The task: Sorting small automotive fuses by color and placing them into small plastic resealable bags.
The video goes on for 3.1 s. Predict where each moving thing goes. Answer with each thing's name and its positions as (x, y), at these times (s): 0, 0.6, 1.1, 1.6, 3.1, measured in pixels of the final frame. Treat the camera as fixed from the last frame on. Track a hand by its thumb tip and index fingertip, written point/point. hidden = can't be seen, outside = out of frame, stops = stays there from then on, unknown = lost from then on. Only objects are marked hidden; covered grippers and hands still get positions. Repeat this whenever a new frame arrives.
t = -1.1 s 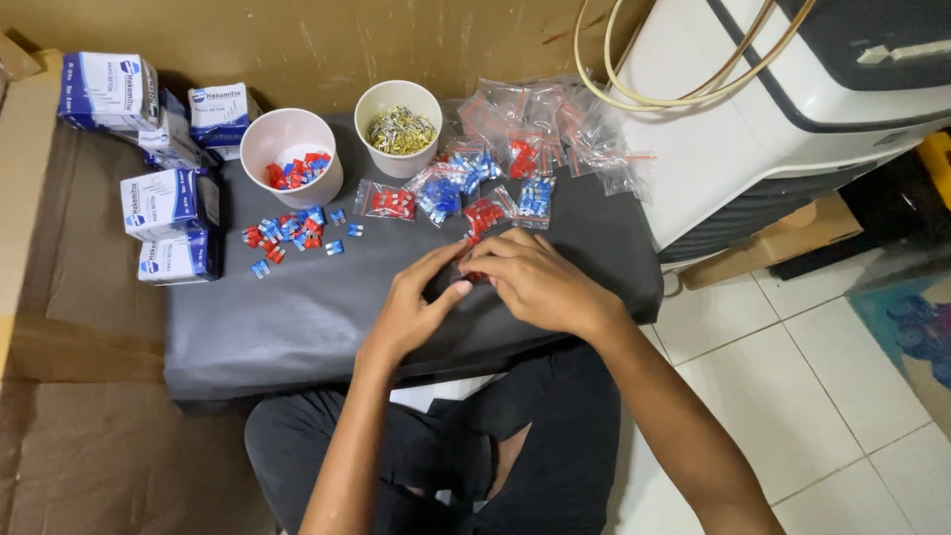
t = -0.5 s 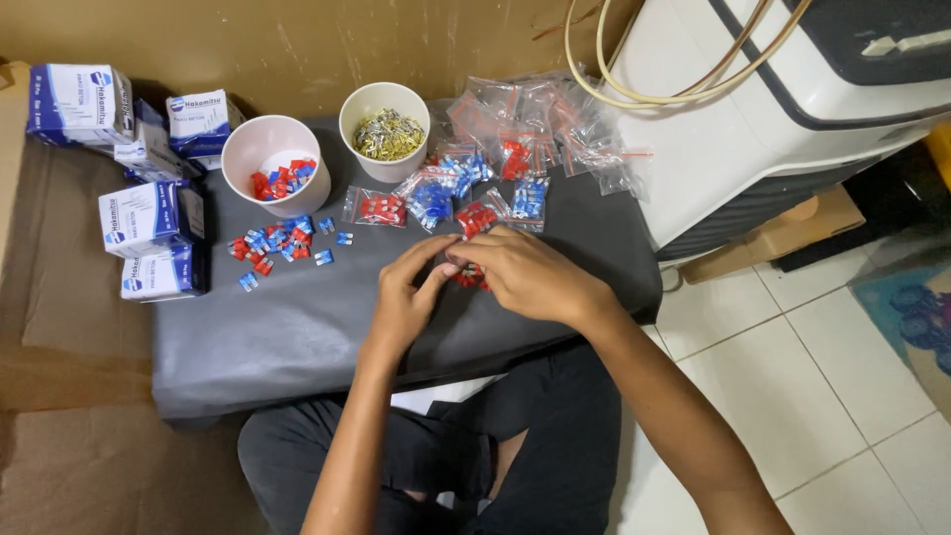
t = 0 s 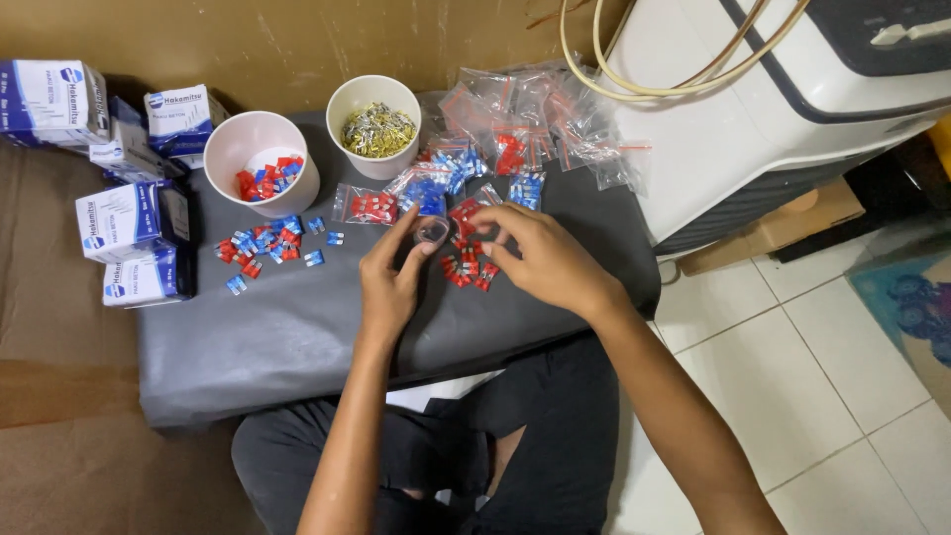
small clear resealable bag: (431, 232) (438, 209) (444, 216) (458, 224) (430, 216)
red blade fuse: hidden (489, 268) (494, 187) (473, 208) hidden
left hand: (432, 243)/(422, 210) (439, 219)/(434, 193) (446, 227)/(441, 202) (458, 233)/(458, 209) (424, 220)/(427, 199)
right hand: (488, 248)/(470, 225) (494, 273)/(495, 269) (495, 182)/(496, 185) (479, 205)/(479, 204) (487, 255)/(466, 236)

